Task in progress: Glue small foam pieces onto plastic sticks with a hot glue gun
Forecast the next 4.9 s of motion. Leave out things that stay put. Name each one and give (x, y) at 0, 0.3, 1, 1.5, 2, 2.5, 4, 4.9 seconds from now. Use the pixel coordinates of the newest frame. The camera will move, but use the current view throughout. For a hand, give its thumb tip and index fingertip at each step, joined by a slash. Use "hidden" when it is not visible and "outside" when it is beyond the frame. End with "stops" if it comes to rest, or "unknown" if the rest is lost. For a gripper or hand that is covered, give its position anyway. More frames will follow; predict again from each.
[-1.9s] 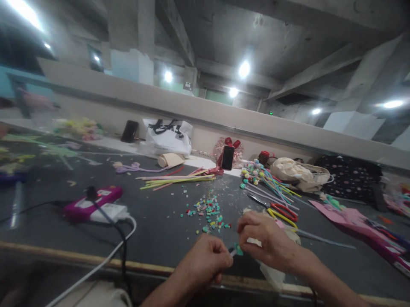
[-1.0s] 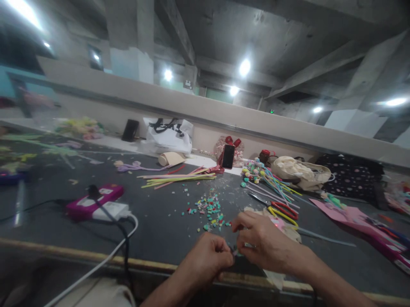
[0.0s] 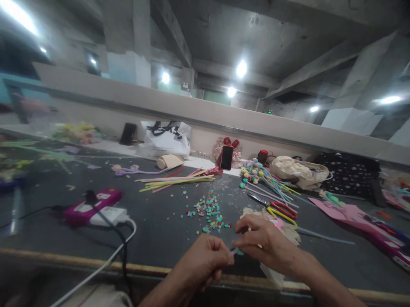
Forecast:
pale lilac plastic stick with green foam flower: (234, 252) (232, 244) (212, 249) (211, 246) (210, 252) (212, 249) (223, 253) (221, 243)
left hand: (231, 258)/(230, 264) (232, 249)/(228, 258) (220, 227)/(226, 225) (223, 237)/(221, 213) (217, 228)/(221, 225) (218, 227)/(220, 224) (220, 240)/(219, 239) (222, 238)/(222, 219)
right hand: (243, 249)/(232, 250) (250, 241)/(239, 225) (217, 242)/(211, 248) (213, 252)/(211, 263) (211, 261)/(210, 269) (213, 260)/(212, 268) (224, 263)/(223, 265) (222, 242)/(213, 256)

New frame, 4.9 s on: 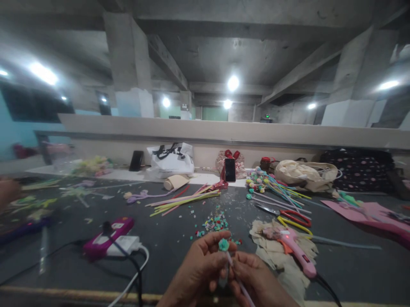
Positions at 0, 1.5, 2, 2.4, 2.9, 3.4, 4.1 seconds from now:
pale lilac plastic stick with green foam flower: (231, 262) (226, 256) (214, 260) (211, 265) (198, 263) (204, 262) (201, 267)
left hand: (230, 256)/(229, 235) (221, 236)/(226, 245) (208, 231)/(207, 230) (210, 235)/(208, 239) (205, 228)/(205, 233) (209, 228)/(208, 239) (205, 227)/(206, 241)
right hand: (232, 261)/(225, 276) (236, 274)/(236, 288) unknown

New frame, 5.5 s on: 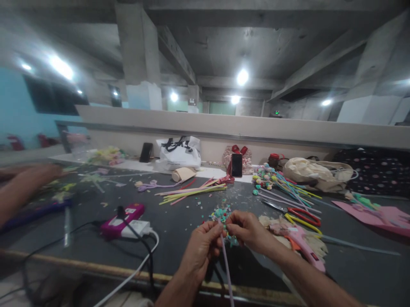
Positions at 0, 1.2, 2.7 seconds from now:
pale lilac plastic stick with green foam flower: (225, 256) (225, 256) (294, 264)
pink hot glue gun: (303, 246) (303, 246) (306, 233)
left hand: (224, 224)/(223, 232) (229, 232)/(227, 248) (291, 233)/(289, 239)
right hand: (227, 228)/(228, 233) (230, 235)/(233, 241) (312, 237)/(316, 245)

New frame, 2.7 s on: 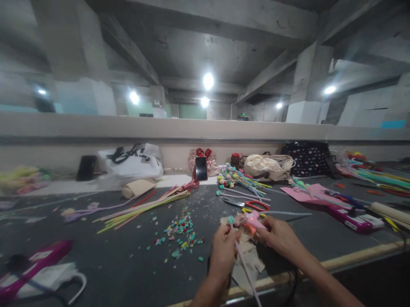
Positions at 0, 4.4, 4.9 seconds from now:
pale lilac plastic stick with green foam flower: (242, 258) (176, 277) (176, 276)
left hand: (240, 229)/(240, 234) (182, 251)/(182, 269) (182, 251)/(181, 269)

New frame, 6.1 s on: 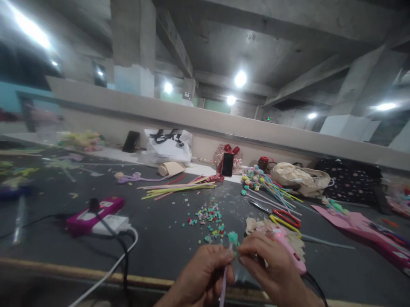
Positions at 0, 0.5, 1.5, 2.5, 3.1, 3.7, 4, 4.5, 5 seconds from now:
pale lilac plastic stick with green foam flower: (226, 269) (225, 277) (222, 290) (221, 266) (225, 250) (227, 255) (218, 264) (218, 264) (220, 261)
small teal foam piece: (238, 244) (238, 244) (238, 244) (238, 244) (238, 244) (238, 244) (238, 244) (234, 241) (228, 236)
left hand: (233, 249)/(232, 276) (237, 263)/(234, 281) (234, 278)/(235, 286) (231, 248)/(227, 258) (231, 245)/(223, 257) (235, 249)/(227, 261) (226, 240)/(220, 250) (226, 241)/(221, 252) (225, 238)/(223, 250)
right hand: (243, 259)/(239, 260) (255, 251)/(256, 258) (244, 261)/(249, 268) (265, 257)/(253, 248) (227, 257)/(225, 229) (232, 253)/(227, 230) (258, 231)/(251, 227) (240, 242)/(239, 246) (235, 242)/(232, 240)

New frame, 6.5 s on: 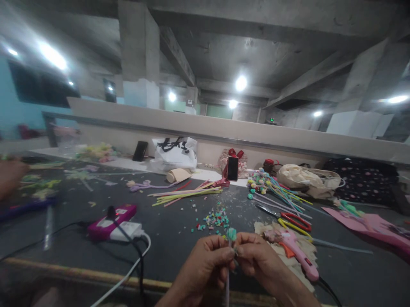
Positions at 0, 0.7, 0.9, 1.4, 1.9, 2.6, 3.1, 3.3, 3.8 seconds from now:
pale lilac plastic stick with green foam flower: (228, 267) (229, 266) (234, 271) (229, 276) (231, 278) (234, 270) (234, 270) (254, 272) (294, 271)
pink hot glue gun: (297, 252) (297, 252) (297, 252) (297, 252) (297, 252) (297, 252) (301, 239) (299, 237) (312, 231)
left hand: (235, 251)/(230, 259) (238, 248)/(232, 260) (238, 248)/(236, 261) (241, 251)/(236, 266) (241, 248)/(237, 265) (242, 249)/(238, 267) (241, 249)/(238, 267) (263, 261)/(258, 271) (297, 245)/(293, 253)
right hand: (237, 252)/(236, 255) (238, 251)/(237, 256) (246, 251)/(249, 260) (255, 263)/(256, 268) (264, 249)/(255, 247) (308, 244)/(314, 260) (300, 243)/(299, 250) (297, 241)/(299, 249) (304, 236)/(307, 243)

